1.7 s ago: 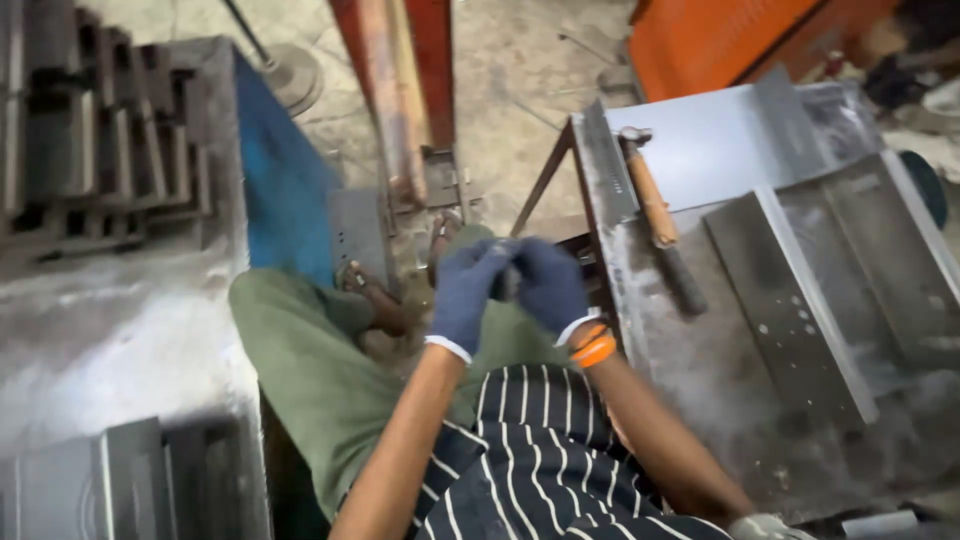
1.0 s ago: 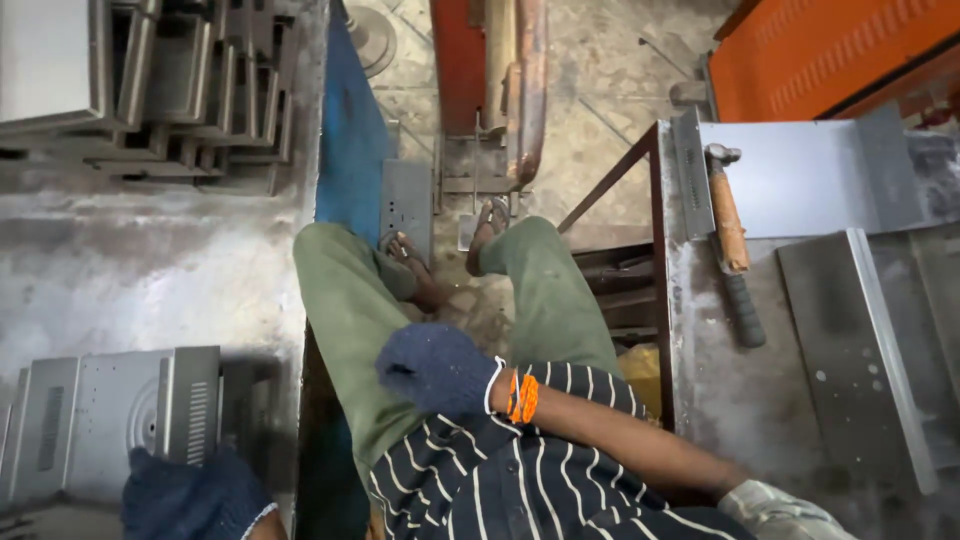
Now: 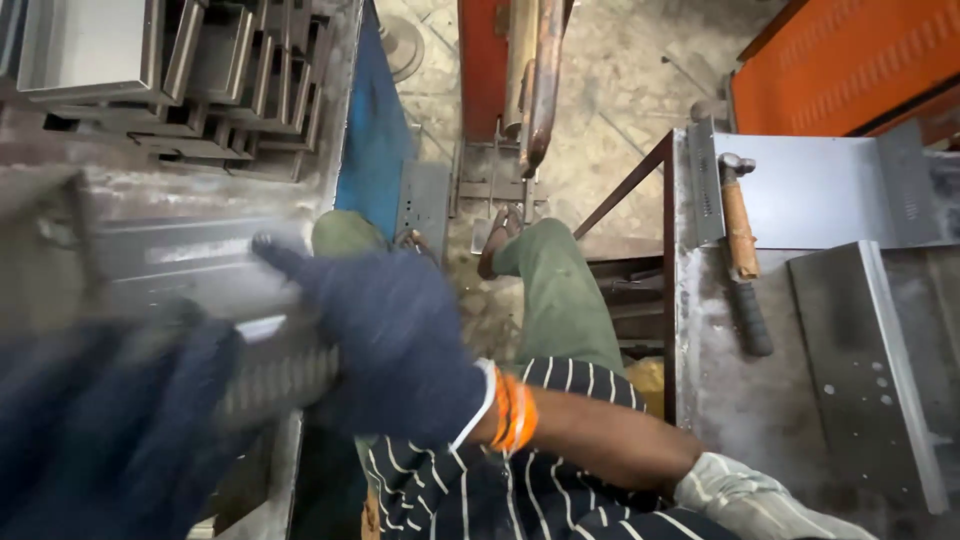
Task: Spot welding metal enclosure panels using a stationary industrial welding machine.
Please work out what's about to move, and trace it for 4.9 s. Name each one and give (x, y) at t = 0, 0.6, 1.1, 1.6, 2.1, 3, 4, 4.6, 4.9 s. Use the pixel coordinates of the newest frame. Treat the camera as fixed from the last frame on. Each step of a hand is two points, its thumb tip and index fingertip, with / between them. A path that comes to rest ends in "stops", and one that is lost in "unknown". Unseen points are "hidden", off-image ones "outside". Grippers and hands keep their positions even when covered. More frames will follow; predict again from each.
U-shaped vented metal panel with embossed rings: (187, 307) (768, 96) (623, 125) (570, 114) (574, 116) (581, 119) (574, 121) stops
narrow flanged metal side panel with holes: (93, 48) (93, 48) (93, 48) (93, 48) (108, 1) (384, 185) (451, 147) (459, 146) (464, 144)
left hand: (38, 386)/outside (649, 269)/(653, 253) (581, 252)/(586, 244) (492, 230)/(513, 248) (214, 25)/(160, 4) (405, 213)/(425, 212) (430, 178)/(471, 191) (453, 188)/(469, 181) (507, 228)/(438, 191)
right hand: (292, 365)/(270, 251) (676, 294)/(656, 308) (605, 267)/(593, 253) (551, 263)/(560, 238) (558, 257)/(562, 241) (563, 260)/(556, 244) (554, 306)/(568, 265) (550, 298)/(564, 260) (553, 296)/(565, 255)

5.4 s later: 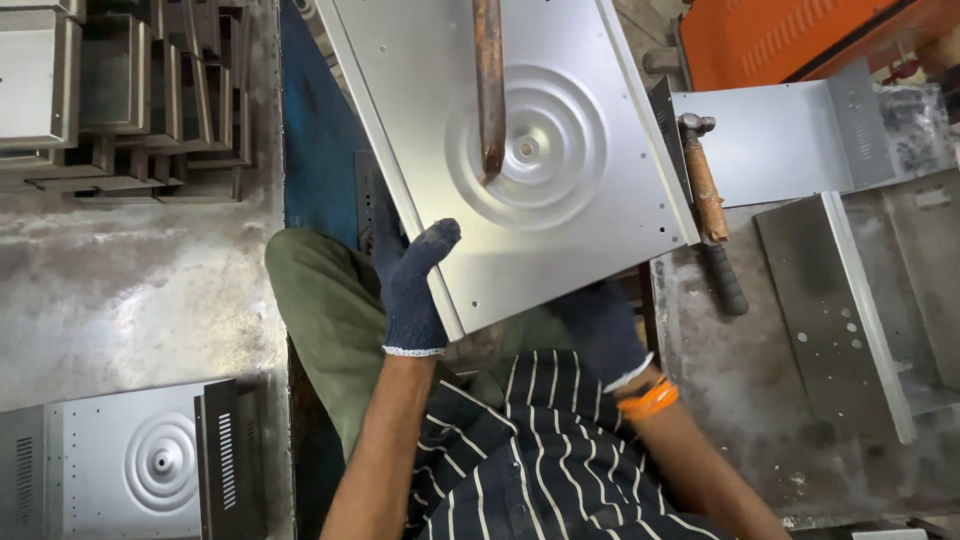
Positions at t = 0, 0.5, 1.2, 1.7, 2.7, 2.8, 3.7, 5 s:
U-shaped vented metal panel with embossed rings: (510, 132) (529, 107) (558, 42) (559, 45) (446, 115) (446, 119) (589, 84) (616, 80)
narrow flanged metal side panel with holes: (384, 165) (396, 140) (428, 77) (425, 74) (413, 251) (409, 250) (602, 222) (626, 214)
left hand: (443, 233)/(407, 186) (440, 200)/(389, 127) (453, 114)/(413, 47) (462, 124)/(417, 64) (508, 240)/(396, 239) (398, 215)/(297, 222) (433, 158)/(403, 109) (496, 227)/(420, 110)
right hand: (561, 312)/(545, 291) (628, 176)/(631, 135) (661, 123)/(658, 95) (663, 86)/(649, 68) (596, 187)/(589, 126) (594, 195)/(591, 131) (733, 163)/(750, 132) (753, 140)/(771, 109)

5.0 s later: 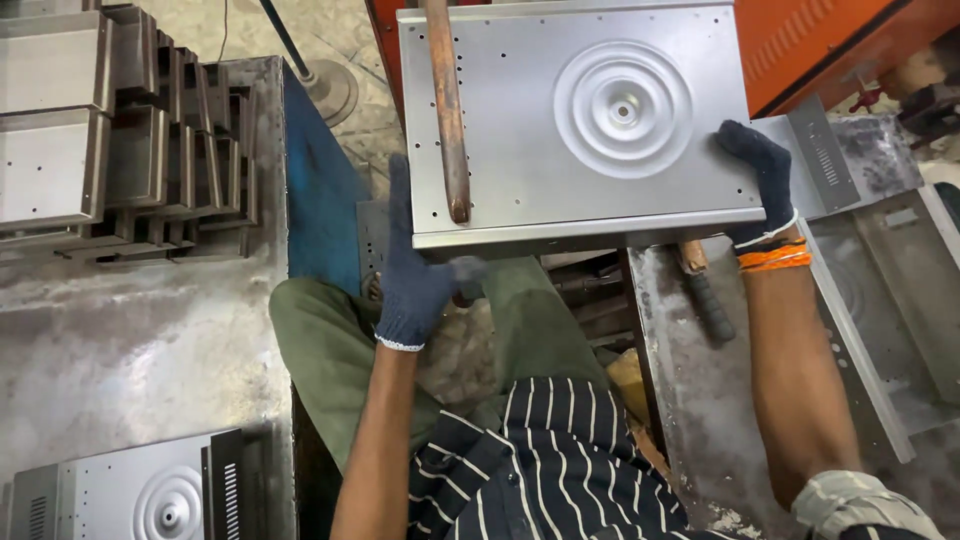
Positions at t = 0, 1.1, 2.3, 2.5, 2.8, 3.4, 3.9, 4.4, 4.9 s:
U-shaped vented metal panel with embossed rings: (573, 120) (581, 102) (577, 114) (586, 110) (594, 111) (539, 120) (510, 129) (515, 130) (474, 131)
narrow flanged metal side panel with holes: (585, 237) (593, 221) (596, 220) (602, 216) (615, 219) (565, 232) (536, 237) (538, 246) (495, 249)
left hand: (471, 256)/(396, 159) (501, 244)/(413, 148) (502, 234)/(415, 164) (509, 240)/(426, 172) (512, 243)/(437, 185) (457, 260)/(386, 187) (436, 261)/(363, 190) (425, 269)/(368, 197) (378, 264)/(303, 196)
right hand: (711, 163)/(724, 135) (707, 155)/(739, 117) (737, 125)/(726, 106) (734, 134)/(740, 109) (763, 102)/(744, 101) (704, 107)/(682, 99) (684, 122)/(670, 113) (693, 128)/(676, 123) (640, 126)/(617, 117)

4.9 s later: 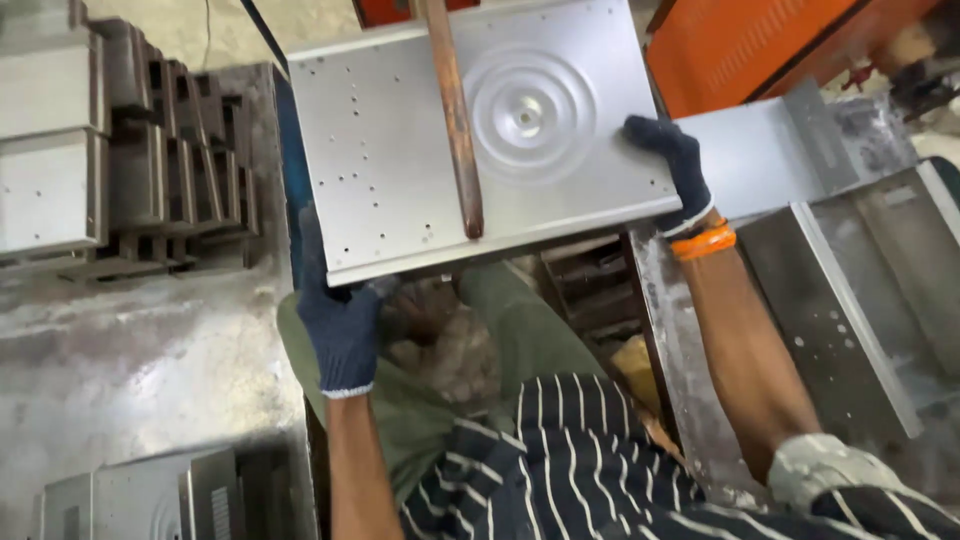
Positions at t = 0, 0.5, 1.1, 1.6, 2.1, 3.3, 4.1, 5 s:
U-shaped vented metal panel with embossed rings: (477, 135) (420, 140) (373, 157) (355, 166) (482, 158) (548, 195) (552, 192) (539, 166)
narrow flanged metal side panel with holes: (502, 252) (441, 258) (394, 278) (368, 284) (500, 270) (442, 235) (449, 236) (432, 204)
left hand: (388, 273)/(310, 209) (323, 281)/(242, 227) (285, 296)/(199, 243) (234, 296)/(167, 244) (344, 271)/(362, 237) (418, 153)/(423, 148) (429, 151)/(444, 147) (407, 116)/(420, 124)
right hand: (642, 123)/(619, 115) (594, 161)/(576, 143) (538, 157)/(501, 127) (510, 171)/(490, 143) (626, 196)/(630, 163) (461, 166)/(512, 190) (470, 168)/(516, 188) (481, 151)/(495, 152)

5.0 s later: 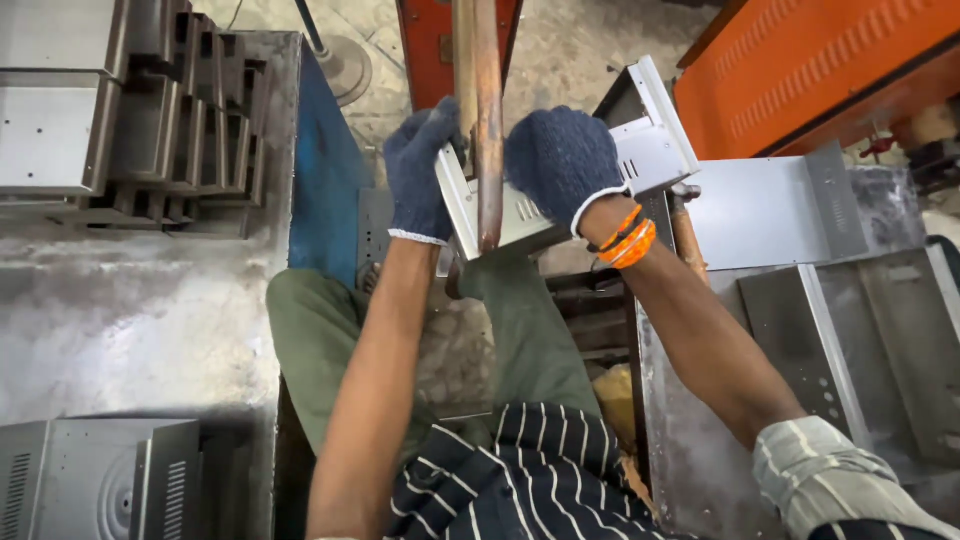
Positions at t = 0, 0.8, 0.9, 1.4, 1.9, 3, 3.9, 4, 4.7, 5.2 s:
U-shaped vented metal panel with embossed rings: (570, 180) (589, 225) (595, 250) (528, 404) (424, 339) (393, 191) (394, 209) (394, 209) (402, 214) (412, 178)
narrow flanged metal side panel with holes: (456, 202) (476, 260) (480, 284) (519, 338) (534, 330) (509, 222) (520, 240) (521, 240) (519, 248) (533, 208)
left hand: (446, 110)/(456, 121) (454, 171)/(458, 193) (457, 193)/(467, 205) (287, 323)/(340, 308) (417, 268)/(410, 314) (467, 148)/(423, 175) (471, 159)/(430, 186) (472, 160)/(431, 187) (475, 170)/(440, 190) (479, 127)/(444, 151)
right hand: (514, 156)/(527, 159) (514, 201)/(549, 221) (525, 226)/(535, 233) (719, 318)/(708, 258) (609, 257)/(588, 267) (523, 134)/(504, 153) (512, 168)/(514, 148) (511, 172)/(516, 150) (527, 165)/(511, 171) (540, 123)/(532, 154)

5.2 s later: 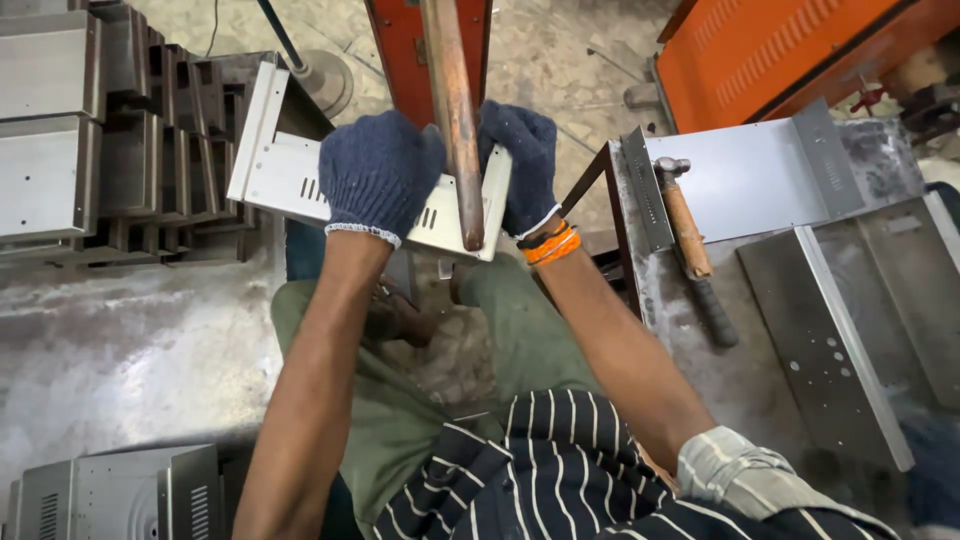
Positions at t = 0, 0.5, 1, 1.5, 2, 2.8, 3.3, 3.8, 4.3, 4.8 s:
U-shaped vented metal panel with embossed rings: (367, 187) (367, 188) (367, 221) (365, 295) (614, 414) (918, 337) (854, 329) stops
narrow flanged metal side panel with holes: (497, 202) (494, 208) (490, 242) (508, 302) (857, 467) (851, 357) (807, 347) stops
U-shaped vented metal panel with embossed rings: (117, 496) (117, 496) (117, 496) (117, 496) (117, 496) (117, 496) (117, 496) (117, 496) outside outside
left hand: (433, 128)/(402, 156) (434, 137)/(404, 160) (435, 166)/(406, 188) (436, 234)/(407, 260) (705, 410)/(663, 418) (802, 400)/(791, 392) (762, 392)/(761, 385) (300, 381)/(284, 366) (234, 529)/outside outside
right hand: (492, 117)/(489, 149) (490, 133)/(493, 161) (488, 163)/(486, 180) (505, 196)/(496, 234) (809, 265)/(760, 320) (829, 278)/(845, 299) (776, 272)/(792, 273) (358, 374)/(362, 367) (258, 487)/(241, 461) outside

